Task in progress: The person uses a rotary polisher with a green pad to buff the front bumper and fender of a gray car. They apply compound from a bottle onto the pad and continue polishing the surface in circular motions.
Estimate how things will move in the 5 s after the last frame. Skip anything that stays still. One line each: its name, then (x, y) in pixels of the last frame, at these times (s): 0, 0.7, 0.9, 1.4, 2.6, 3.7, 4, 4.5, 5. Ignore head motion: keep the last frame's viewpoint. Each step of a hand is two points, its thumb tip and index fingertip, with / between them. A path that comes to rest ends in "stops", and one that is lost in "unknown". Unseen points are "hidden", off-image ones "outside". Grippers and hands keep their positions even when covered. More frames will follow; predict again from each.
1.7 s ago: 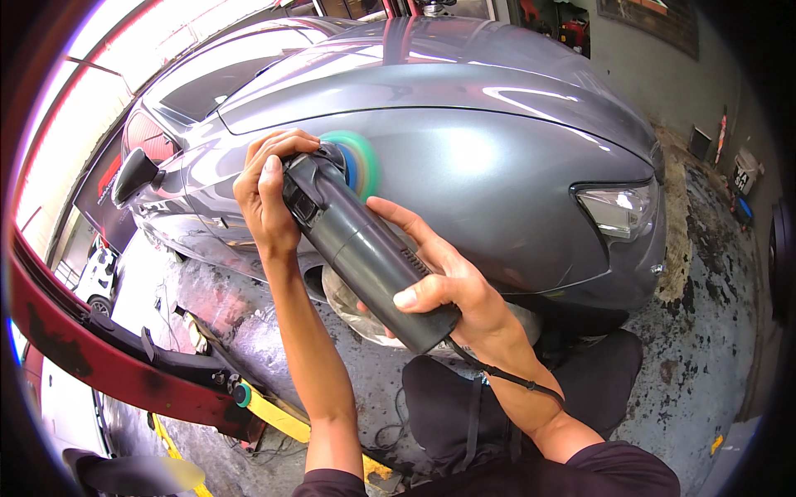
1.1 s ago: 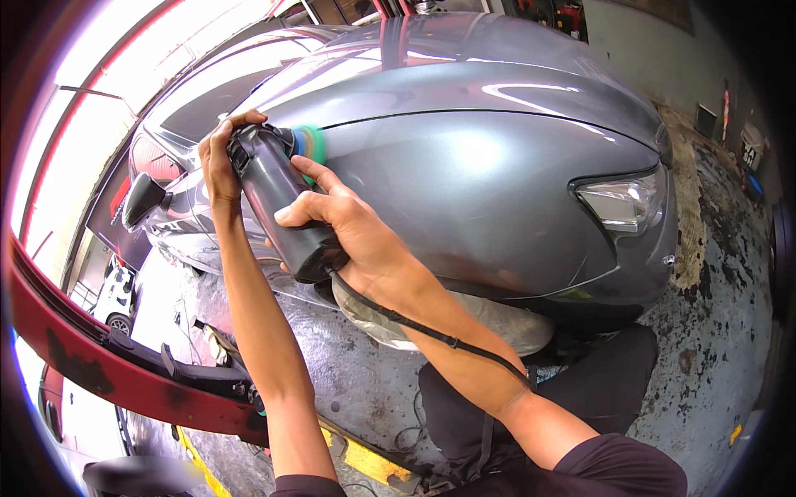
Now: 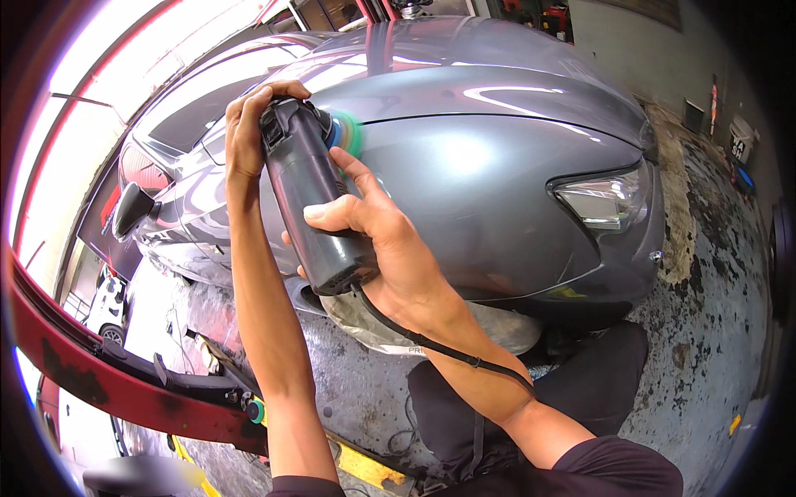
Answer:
black rotary polisher with green pad: (311, 189) (410, 183) (393, 182) (290, 184) (511, 236) (442, 300) (511, 311) (530, 317) (598, 319)
left hand: (267, 92)/(301, 95) (367, 58)/(395, 72) (359, 56)/(387, 70) (243, 104)/(273, 105) (483, 92)/(496, 108) (407, 231)/(422, 201) (531, 301)/(517, 256) (587, 367)/(578, 340) (633, 379)/(641, 354)
right hand: (318, 212)/(328, 160) (435, 221)/(418, 152) (419, 207)/(406, 144) (297, 200)/(305, 159) (555, 324)/(515, 212) (476, 418)/(454, 290) (529, 426)/(497, 316) (551, 432)/(533, 350) (581, 410)/(577, 363)

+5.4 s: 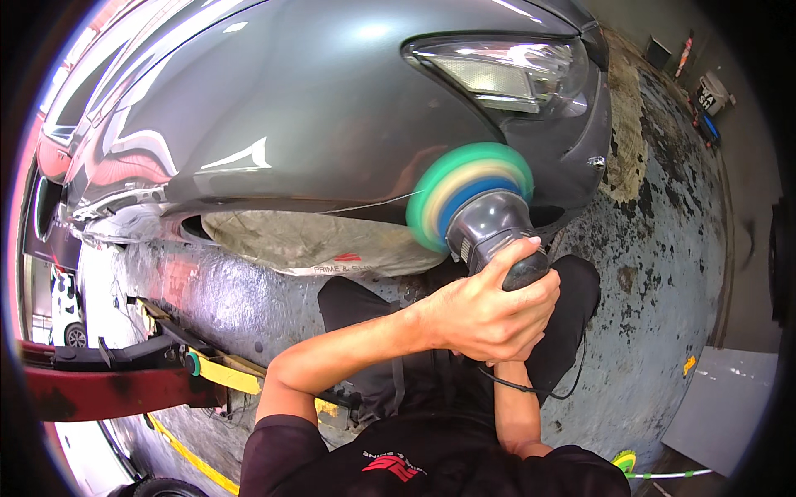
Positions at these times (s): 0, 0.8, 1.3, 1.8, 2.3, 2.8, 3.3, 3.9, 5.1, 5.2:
black rotary polisher with green pad: (495, 236) (334, 232) (410, 210) (440, 200) (309, 218) (213, 248) (210, 253) (196, 262) (258, 278) (261, 277)
left hand: (528, 332)/(541, 300) (369, 327)/(372, 270) (478, 292)/(482, 245) (510, 285)/(518, 241) (329, 292)/(343, 223) (184, 309)/(198, 249) (202, 320)/(196, 263) (186, 298)/(176, 259) (241, 341)/(228, 279) (246, 343)/(231, 280)
right hand: (503, 338)/(497, 275) (406, 394)/(367, 280) (466, 370)/(417, 264) (487, 359)/(443, 263) (431, 375)/(370, 265) (325, 357)/(285, 244) (306, 330)/(265, 237) (261, 312)/(226, 236) (361, 347)/(308, 253) (368, 348)/(312, 253)

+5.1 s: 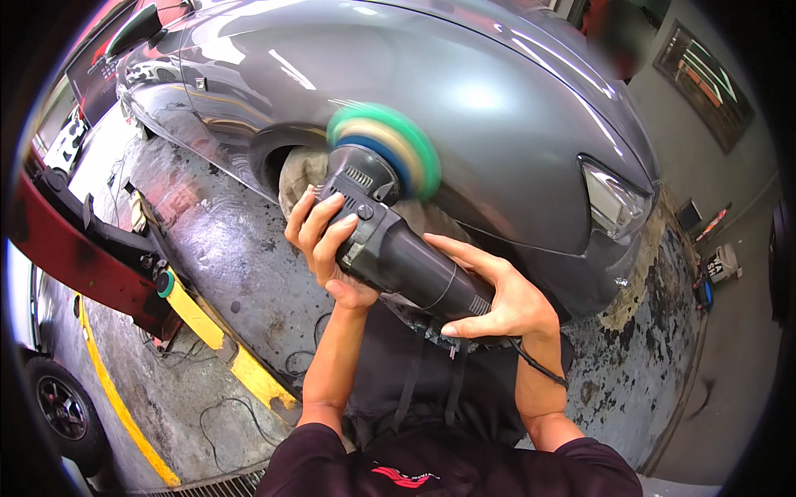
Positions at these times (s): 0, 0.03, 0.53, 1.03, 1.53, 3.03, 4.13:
black rotary polisher with green pad: (388, 234) (393, 235) (456, 255) (465, 249) (402, 228) (328, 165) (552, 200)
left hand: (341, 281)/(354, 218) (347, 285)/(359, 220) (432, 328)/(456, 260) (450, 328)/(475, 267) (366, 283)/(372, 218) (251, 96)/(296, 71) (586, 123)/(559, 104)
right hand: (447, 337)/(428, 240) (451, 339)/(432, 243) (505, 360)/(487, 270) (511, 364)/(494, 272) (464, 340)/(443, 238) (334, 261)/(348, 153) (558, 314)/(501, 202)

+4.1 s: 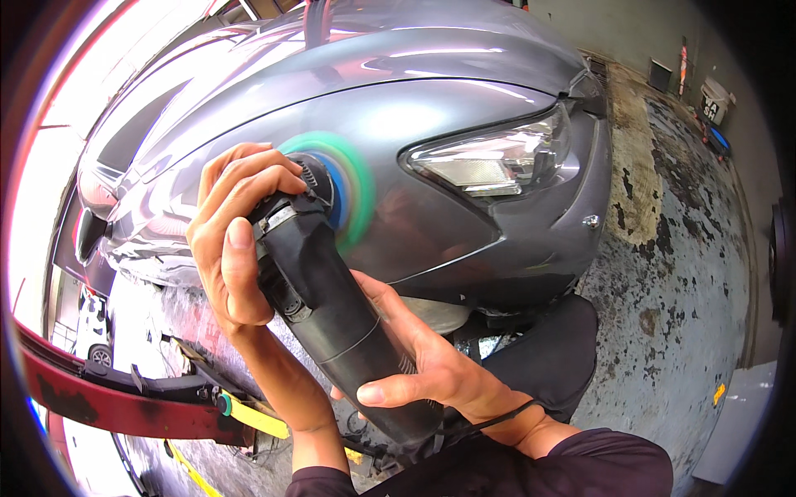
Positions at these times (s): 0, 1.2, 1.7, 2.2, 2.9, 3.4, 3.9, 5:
black rotary polisher with green pad: (321, 286) (337, 199) (471, 147) (580, 157) (583, 149) (530, 155) (368, 193) (200, 210)
left hand: (253, 230)/(286, 180) (257, 131)/(298, 136) (493, 71)/(477, 110) (618, 124)/(598, 103) (623, 109)/(597, 108) (569, 108)/(550, 95) (346, 149)/(367, 128) (166, 200)/(184, 176)
right hand: (362, 395)/(337, 279) (363, 348)/(354, 243) (608, 327)/(495, 237) (690, 287)/(581, 233) (697, 276)/(588, 228) (669, 276)/(555, 230) (492, 336)/(428, 268) (197, 292)/(245, 261)

